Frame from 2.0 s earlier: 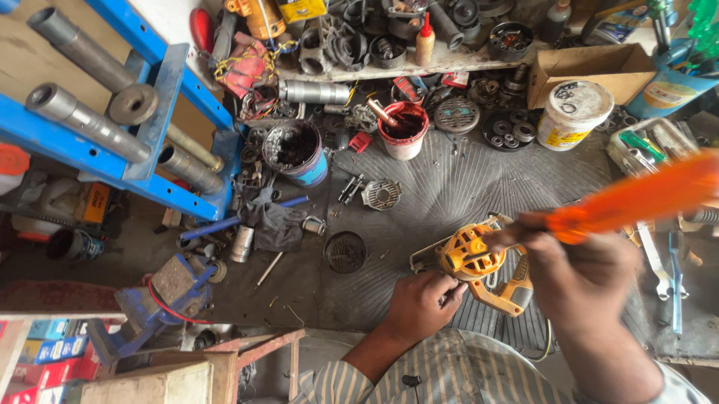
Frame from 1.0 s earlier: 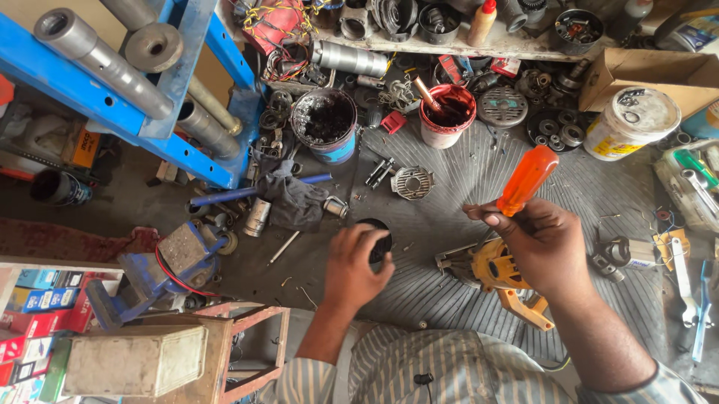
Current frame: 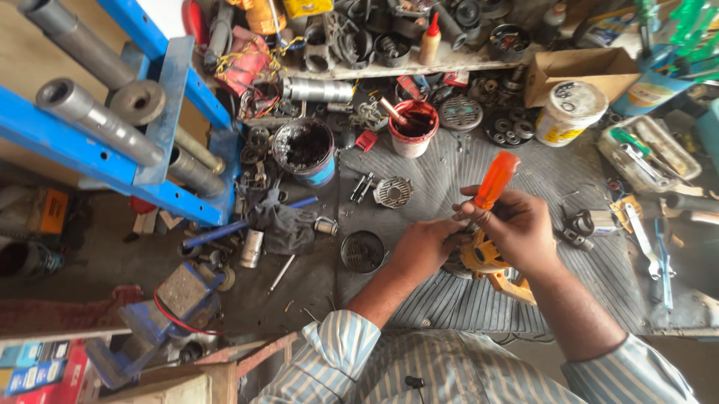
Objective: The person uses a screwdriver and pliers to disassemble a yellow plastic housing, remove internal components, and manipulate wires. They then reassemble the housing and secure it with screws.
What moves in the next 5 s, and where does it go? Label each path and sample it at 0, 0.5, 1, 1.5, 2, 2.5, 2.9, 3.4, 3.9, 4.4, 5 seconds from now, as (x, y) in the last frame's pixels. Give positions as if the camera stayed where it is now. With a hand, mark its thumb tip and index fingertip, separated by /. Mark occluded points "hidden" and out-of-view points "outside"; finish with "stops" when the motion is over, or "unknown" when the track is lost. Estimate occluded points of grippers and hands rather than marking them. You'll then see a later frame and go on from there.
orange-handled screwdriver: (491, 191) (490, 198) (510, 194) (500, 189) (500, 199) (510, 211) (503, 203) (508, 199) (513, 194) (518, 189) (473, 194)
yellow plastic tool housing: (490, 260) (489, 256) (480, 248) (479, 250) (483, 252) (487, 253) (488, 250) (477, 246) (487, 258) (501, 250) (488, 259)
left hand: (466, 240)/(466, 226) (463, 240)/(470, 227) (460, 252)/(462, 230) (450, 240)/(461, 225) (451, 240)/(459, 227) (492, 281)/(492, 222) (495, 278)/(494, 213) (495, 253)/(495, 217) (495, 277)/(488, 234) (501, 253)/(501, 220) (472, 217)/(480, 197)
right hand: (470, 211)/(466, 196) (490, 215)/(479, 195) (548, 198)/(495, 187) (531, 187)/(483, 185) (531, 180)/(482, 204) (533, 204)/(505, 220) (529, 188)/(500, 195) (530, 192)/(505, 194) (519, 164)/(497, 200) (545, 129)/(504, 197) (463, 231)/(480, 200)

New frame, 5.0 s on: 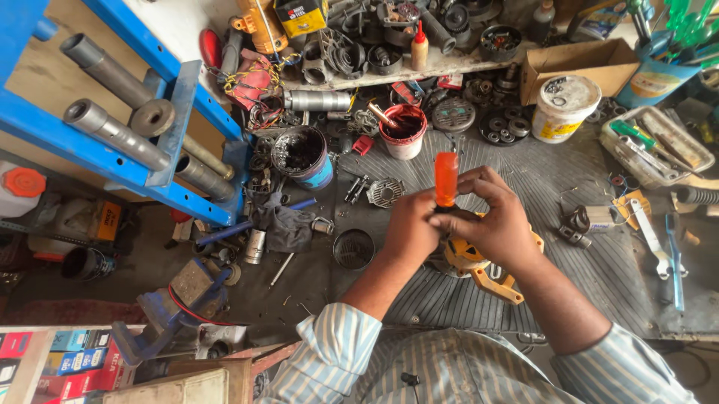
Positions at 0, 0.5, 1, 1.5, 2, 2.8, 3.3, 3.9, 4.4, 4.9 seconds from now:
orange-handled screwdriver: (446, 189) (451, 185) (462, 182) (476, 187) (440, 187) (453, 189) (439, 164) (481, 194) (478, 179) (477, 184)
left hand: (450, 212)/(456, 191) (443, 221)/(456, 201) (452, 220)/(458, 200) (451, 224)/(450, 201) (445, 228)/(447, 203) (453, 229)/(444, 220) (437, 212)/(433, 197) (457, 228)/(449, 213) (459, 225)/(449, 212) (457, 227)/(452, 206)
right hand: (438, 225)/(454, 194) (452, 208)/(449, 198) (453, 209)/(450, 201) (446, 214)/(450, 199) (438, 217)/(445, 204) (445, 227)/(450, 203) (432, 207)/(441, 188) (450, 222)/(456, 210) (453, 211)/(455, 196) (454, 215)/(453, 203)

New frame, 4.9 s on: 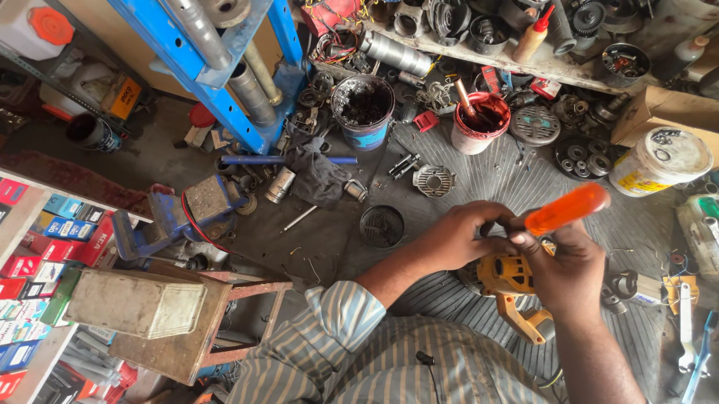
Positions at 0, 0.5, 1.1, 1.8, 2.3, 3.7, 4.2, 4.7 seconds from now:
orange-handled screwdriver: (556, 215) (552, 204) (556, 215) (582, 221) (556, 201) (546, 238) (541, 178) (611, 196)
yellow plastic tool housing: (509, 279) (509, 279) (509, 279) (509, 279) (509, 276) (531, 281) (525, 259) (549, 293)
metal gearbox base with motor rotor: (469, 281) (469, 281) (469, 281) (469, 281) (469, 281) (480, 270) (476, 256) (575, 282)
left hand: (510, 250)/(513, 226) (511, 242)/(518, 225) (510, 253)/(510, 230) (509, 249)/(506, 230) (473, 263)/(488, 237) (381, 226)/(381, 220) (438, 225)/(437, 211) (515, 309)/(531, 246)
right hand: (514, 237)/(519, 224) (518, 233)/(520, 221) (512, 237)/(526, 224) (514, 236)/(528, 225) (526, 232)/(525, 220) (540, 283)/(553, 260) (532, 216)/(540, 205) (609, 231)/(599, 229)

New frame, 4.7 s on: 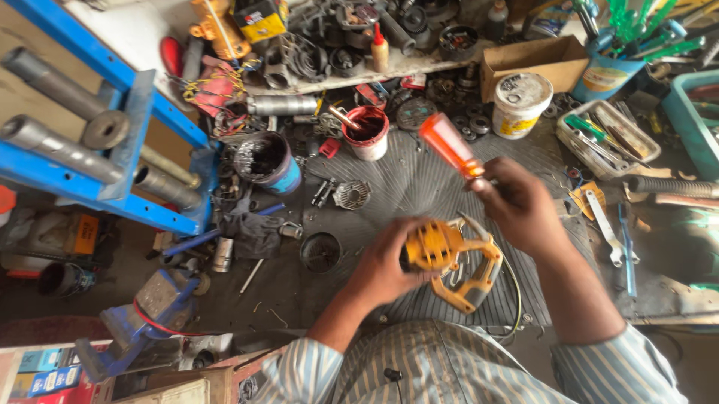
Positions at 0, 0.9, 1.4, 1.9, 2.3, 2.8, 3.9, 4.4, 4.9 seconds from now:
orange-handled screwdriver: (458, 154) (591, 354) (586, 358) (576, 340) (535, 281) (473, 174) (462, 168) (475, 171) (470, 176)
yellow plastic tool housing: (442, 252) (452, 297) (455, 299) (456, 299) (458, 279) (446, 248) (453, 262) stops
metal gearbox base with motor rotor: (464, 233) (426, 254) (428, 256) (428, 256) (407, 248) (468, 232) (448, 267) stops
left hand: (439, 277)/(425, 219) (455, 336)/(438, 273) (460, 338)/(441, 274) (460, 337)/(443, 274) (470, 301)/(449, 249) (454, 257)/(443, 209) (453, 221)/(451, 217) (466, 213)/(470, 196) (468, 209)/(463, 194)
right hand: (469, 182)/(465, 183) (624, 355)/(566, 351) (659, 389)/(552, 353) (655, 385)/(539, 335) (546, 276)/(510, 284) (485, 156)/(460, 180) (518, 179)/(450, 183) (457, 198)/(459, 184) (441, 190)/(453, 188)

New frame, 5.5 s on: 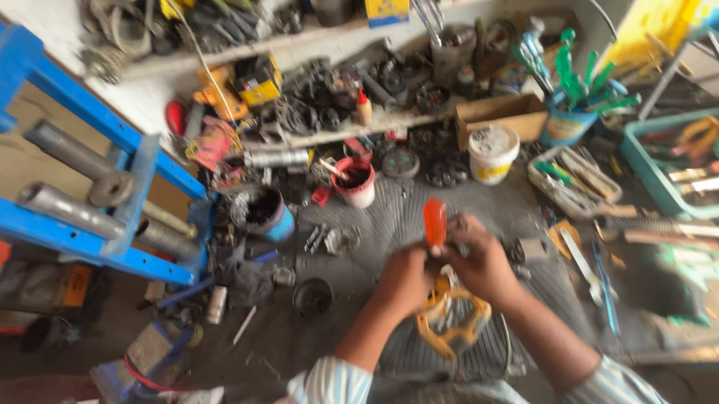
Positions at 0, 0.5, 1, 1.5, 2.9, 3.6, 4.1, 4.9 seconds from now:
orange-handled screwdriver: (435, 230) (424, 236) (418, 239) (420, 232) (412, 227) (419, 229) (409, 236) (399, 261)
left hand: (441, 257)/(440, 251) (442, 261)/(435, 247) (435, 260)/(432, 249) (431, 259)/(431, 243) (426, 263)/(433, 254) (427, 261)/(431, 253) (429, 264)/(429, 254) (364, 272)/(363, 257)
right hand: (431, 249)/(434, 239) (431, 255)/(437, 245) (425, 259)/(432, 243) (421, 259)/(426, 248) (426, 255)/(434, 244) (431, 256)/(433, 240) (444, 245)/(434, 232) (446, 290)/(436, 268)

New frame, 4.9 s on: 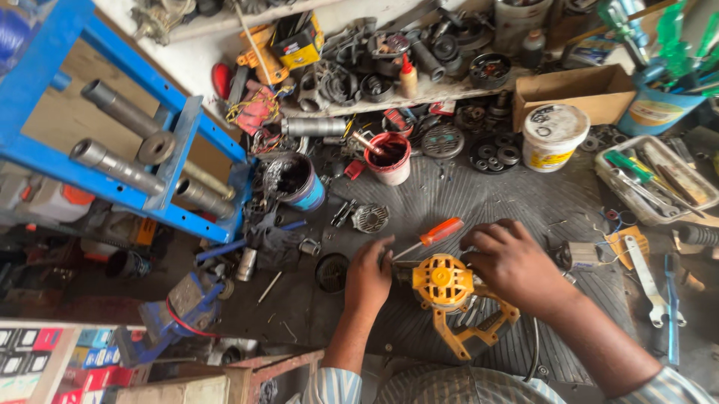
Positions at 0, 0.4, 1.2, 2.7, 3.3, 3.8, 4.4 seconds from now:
yellow plastic tool housing: (451, 291) (451, 291) (462, 288) (540, 302) (564, 344) (555, 335) (540, 332)
metal gearbox base with motor rotor: (472, 307) (472, 307) (472, 307) (471, 306) (451, 295) (445, 298) (435, 309)
left hand: (389, 253)/(390, 238) (423, 276)/(427, 259) (371, 271)/(369, 260) (412, 300)/(420, 286) (405, 279)/(419, 258) (454, 294)/(456, 272) (432, 286)/(439, 292)
right hand: (473, 286)/(465, 260) (443, 284)/(438, 265) (441, 311)/(499, 281) (515, 308)/(563, 270) (656, 330)/(599, 304) (560, 300)/(541, 296) (551, 300)/(519, 307)

